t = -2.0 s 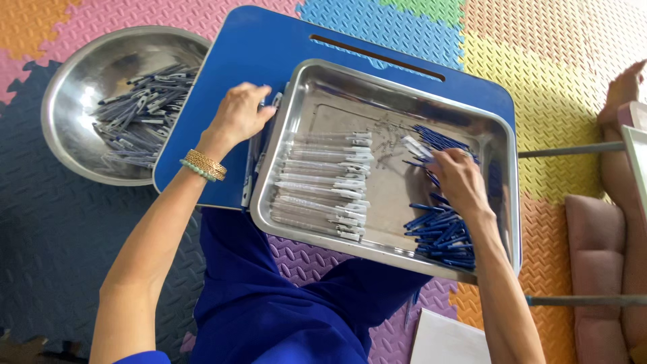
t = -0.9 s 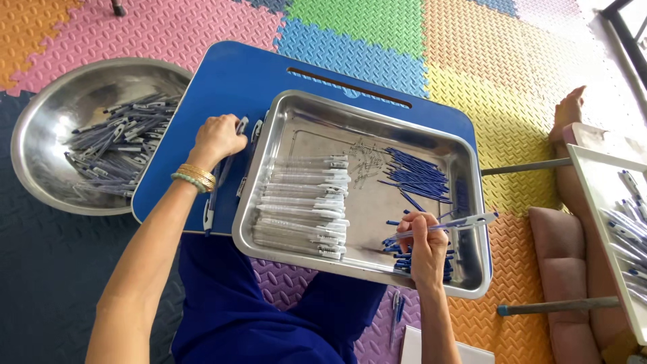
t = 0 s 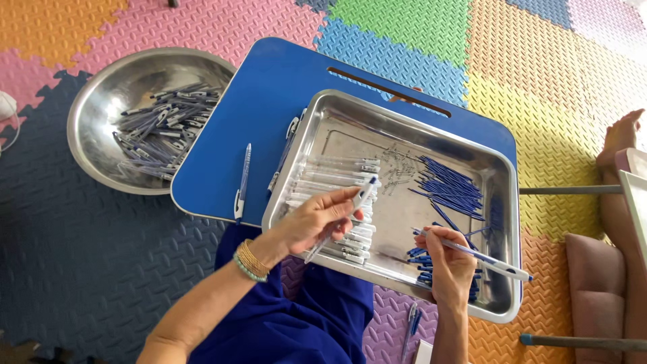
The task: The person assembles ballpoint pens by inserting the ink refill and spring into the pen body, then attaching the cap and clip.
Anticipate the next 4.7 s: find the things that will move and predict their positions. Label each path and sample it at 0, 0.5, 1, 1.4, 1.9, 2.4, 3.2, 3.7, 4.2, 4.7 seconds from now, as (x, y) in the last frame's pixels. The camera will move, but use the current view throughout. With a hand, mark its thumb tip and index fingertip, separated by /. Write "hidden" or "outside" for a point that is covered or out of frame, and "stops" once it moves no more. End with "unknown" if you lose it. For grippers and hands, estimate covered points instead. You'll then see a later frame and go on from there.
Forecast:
blue pen with white clip: (475, 255) (442, 250) (428, 248) (430, 250) (432, 250) (434, 250) (429, 244) (438, 266) (403, 312) (451, 197)
clear pen barrel with white clip: (342, 219) (350, 238) (350, 237) (353, 238) (353, 237) (354, 236) (362, 239) (361, 246) stops
left hand: (353, 210)/(369, 195) (360, 220)/(379, 222) (359, 214)/(372, 224) (362, 221)/(374, 220) (358, 216)/(373, 217) (362, 226)/(373, 214) (372, 246)/(379, 224) (370, 248)/(385, 235) (369, 245)/(376, 228) (371, 254)/(388, 235)
right hand: (430, 234)/(430, 231) (400, 233)/(402, 230) (384, 228)/(387, 227) (384, 229)/(389, 230) (388, 229)/(391, 229) (389, 231)/(393, 229) (402, 232)/(402, 232) (395, 240)/(400, 243) (368, 247)/(367, 254) (408, 219)/(398, 231)

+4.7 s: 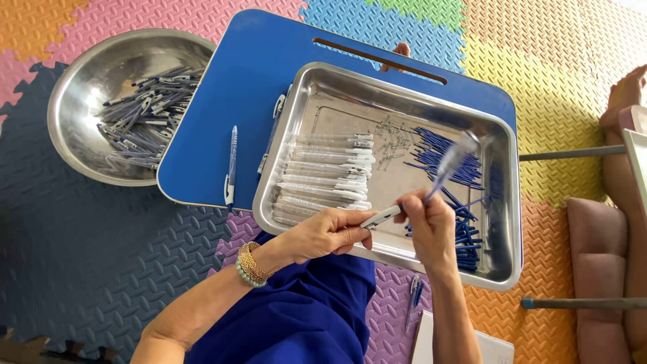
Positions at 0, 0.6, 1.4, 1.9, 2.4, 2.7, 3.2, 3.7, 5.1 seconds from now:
blue pen with white clip: (448, 170) (503, 201) (482, 165) (494, 150) (500, 145) (516, 152) (549, 214) (488, 224) (406, 214)
clear pen barrel with white clip: (354, 229) (355, 230) (368, 191) (346, 141) (392, 143) (377, 141) (337, 143) (335, 141) hidden
clear pen barrel with white clip: (231, 167) (231, 167) (231, 167) (231, 167) (231, 167) (231, 167) (231, 167) (231, 167) (312, 201)
thin blue ink refill: hidden (418, 208) (425, 180) (441, 154) (450, 152) (458, 158) hidden hidden hidden
blue plastic plunger tube: (402, 207) (471, 230) hidden hidden hidden hidden hidden hidden hidden
left hand: (367, 234)/(384, 213) (364, 237)/(381, 216) (381, 197)/(397, 183) (358, 138)/(362, 135) (401, 152)/(397, 149) (384, 149)/(387, 145) (345, 156)/(352, 149) (318, 119)/(329, 109) (325, 212)/(319, 202)
right hand: (404, 195)/(394, 209) (488, 221)/(480, 227) (442, 171)/(432, 171) (468, 153)/(458, 153) (472, 149)/(460, 150) (494, 153)/(483, 155) (521, 199)/(497, 201) (450, 226)/(438, 224) (388, 212)/(373, 193)

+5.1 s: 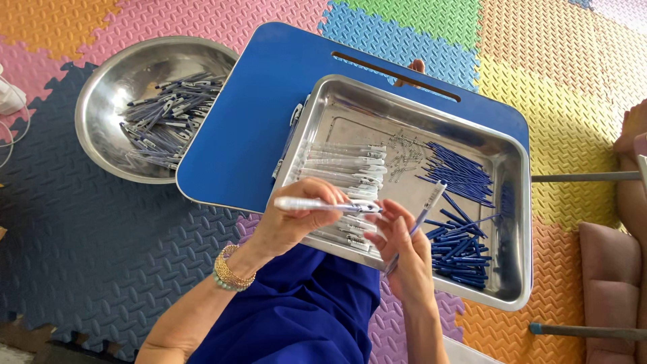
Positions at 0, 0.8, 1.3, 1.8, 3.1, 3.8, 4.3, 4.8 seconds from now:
blue pen with white clip: (417, 224) (467, 231) (443, 258) (444, 258) (504, 276) (559, 217) (492, 226) (516, 167)
clear pen barrel with white clip: (326, 205) (358, 244) (362, 242) (363, 242) (367, 238) (361, 266) (369, 240) (370, 163)
thin blue ink refill: hidden hidden hidden hidden hidden (434, 234) (439, 224) (450, 173)
blue plastic plunger tube: hidden (392, 206) (384, 200) (383, 200) (402, 198) (489, 224) (451, 216) hidden
left hand: (337, 217)/(332, 206) (365, 245)/(377, 236) (366, 244)/(383, 227) (367, 246)/(384, 228) (376, 240)/(388, 221) (375, 268)/(401, 245) (388, 244)/(410, 227) (379, 173)/(390, 173)
right hand: (398, 222)/(384, 202) (474, 224)/(428, 215) (388, 239)/(398, 235) (389, 238)/(399, 237) (436, 234)/(419, 235) (526, 214)/(503, 220) (460, 228)/(450, 218) (487, 174)/(478, 179)

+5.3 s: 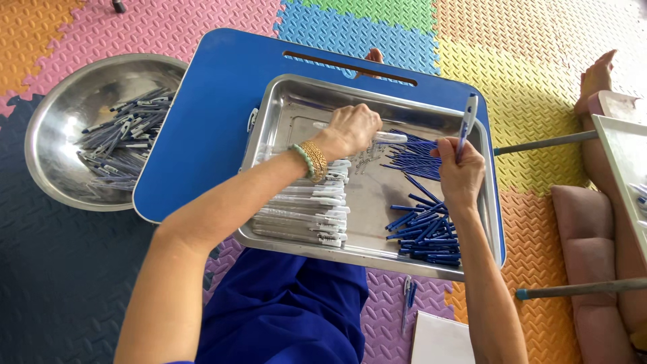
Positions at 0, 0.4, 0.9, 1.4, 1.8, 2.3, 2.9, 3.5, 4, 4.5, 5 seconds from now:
blue pen with white clip: (465, 129) (486, 145) (496, 196) (493, 194) (492, 196) (492, 202) (476, 212) (394, 184) (422, 220) (404, 227) (396, 269)
clear pen barrel with white clip: (361, 133) (311, 157) (306, 149) hidden hidden hidden hidden hidden hidden hidden hidden
clear pen barrel with white clip: hidden hidden hidden hidden hidden (202, 157) (180, 136) (323, 235) (324, 226) (325, 227) (329, 230)
blue pen with white clip: hidden hidden hidden hidden (226, 125) (212, 124) stops
blue pen with white clip: hidden hidden hidden hidden (225, 147) (212, 159) stops
blue pen with white clip: hidden hidden hidden hidden (234, 140) (220, 151) stops
thin blue ink refill: (417, 148) (433, 169) hidden hidden hidden hidden hidden hidden hidden hidden hidden
left hand: (365, 134)/(368, 137) (323, 173)/(332, 167) (225, 120)/(226, 101) (260, 156)/(265, 132) (245, 159)/(246, 131) (209, 151)/(201, 139) (185, 130)/(177, 126) (303, 231)/(320, 213) (328, 227)/(341, 219) (329, 229)/(347, 210) (336, 229)/(345, 208)
right hand: (441, 139)/(435, 145) (466, 159)/(461, 160) (472, 197)/(464, 194) (466, 199)/(459, 197) (466, 200)/(459, 199) (464, 204)/(455, 201) (442, 217)/(425, 219) (367, 203)/(358, 200) (394, 208)/(375, 220) (348, 217)/(357, 215) (337, 221)/(339, 227)

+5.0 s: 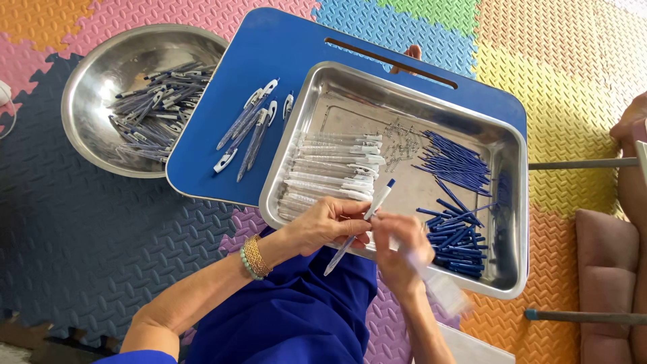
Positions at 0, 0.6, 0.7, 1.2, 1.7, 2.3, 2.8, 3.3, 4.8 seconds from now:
blue pen with white clip: (430, 275) (463, 203) (467, 190) (484, 201) (458, 173) (472, 154) (477, 154) (490, 167) (463, 225)
clear pen barrel with white clip: (360, 227) (362, 242) (361, 248) (345, 254) (389, 190) (381, 123) (383, 112) (345, 140) hidden
clear pen barrel with white clip: (240, 118) (240, 118) (240, 118) (240, 118) (240, 118) (240, 118) (240, 118) (240, 118) (338, 168)
thin blue ink refill: hidden hidden hidden hidden hidden (427, 169) (438, 168) (456, 184) hidden
blue plastic plunger tube: (390, 183) (410, 208) (411, 211) (458, 221) hidden hidden hidden hidden hidden
left hand: (369, 227)/(378, 207) (374, 243)/(393, 220) (372, 250)/(395, 219) (361, 254)/(388, 223) (386, 191)/(396, 190) (397, 130)/(391, 137) (405, 130)/(400, 133) (345, 138)/(354, 142) (341, 165)/(350, 162)
right hand: (373, 219)/(375, 226) (416, 201)/(403, 204) (423, 192)/(403, 210) (466, 222)/(459, 231) (433, 187)/(412, 185) (445, 171)/(436, 171) (461, 172)/(458, 167) (481, 182)/(477, 175) (403, 211)/(405, 205)

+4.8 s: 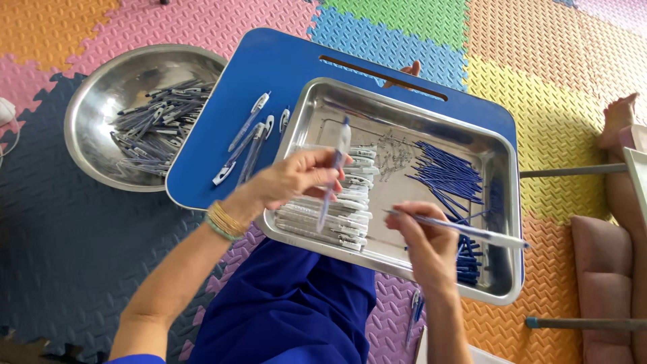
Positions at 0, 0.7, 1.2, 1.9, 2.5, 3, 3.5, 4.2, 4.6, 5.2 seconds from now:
blue pen with white clip: (457, 229) (437, 221) (443, 226) (448, 190) (536, 188) (519, 198) (499, 212) (487, 143) (469, 128) (474, 128)
clear pen barrel with white clip: (335, 174) (358, 212) (362, 219) (364, 232) (354, 247) (347, 261) (339, 256) (357, 180) (332, 143) (325, 151)
thin blue ink refill: hidden hidden hidden hidden (417, 217) (413, 234) (410, 231) (424, 164) (419, 153) (419, 154)
blue plastic plunger tube: (346, 121) (380, 166) (386, 172) (405, 194) (465, 200) (463, 212) (464, 223) hidden hidden hidden
left hand: (337, 172)/(346, 169) (363, 210)/(380, 195) (371, 217)/(383, 197) (374, 229)/(390, 215) (364, 248)/(386, 233) (358, 262)/(395, 236) (349, 254)/(388, 235) (373, 181)/(399, 161) (336, 146)/(355, 144) (396, 160)/(401, 151)
right hand: (398, 216)/(401, 210) (385, 203)/(390, 201) (382, 207)/(388, 204) (408, 193)/(396, 181) (496, 188)/(483, 189) (486, 201)/(475, 199) (483, 225)/(474, 227) (463, 154)/(455, 153) (451, 145)/(443, 145) (449, 145)/(441, 145)

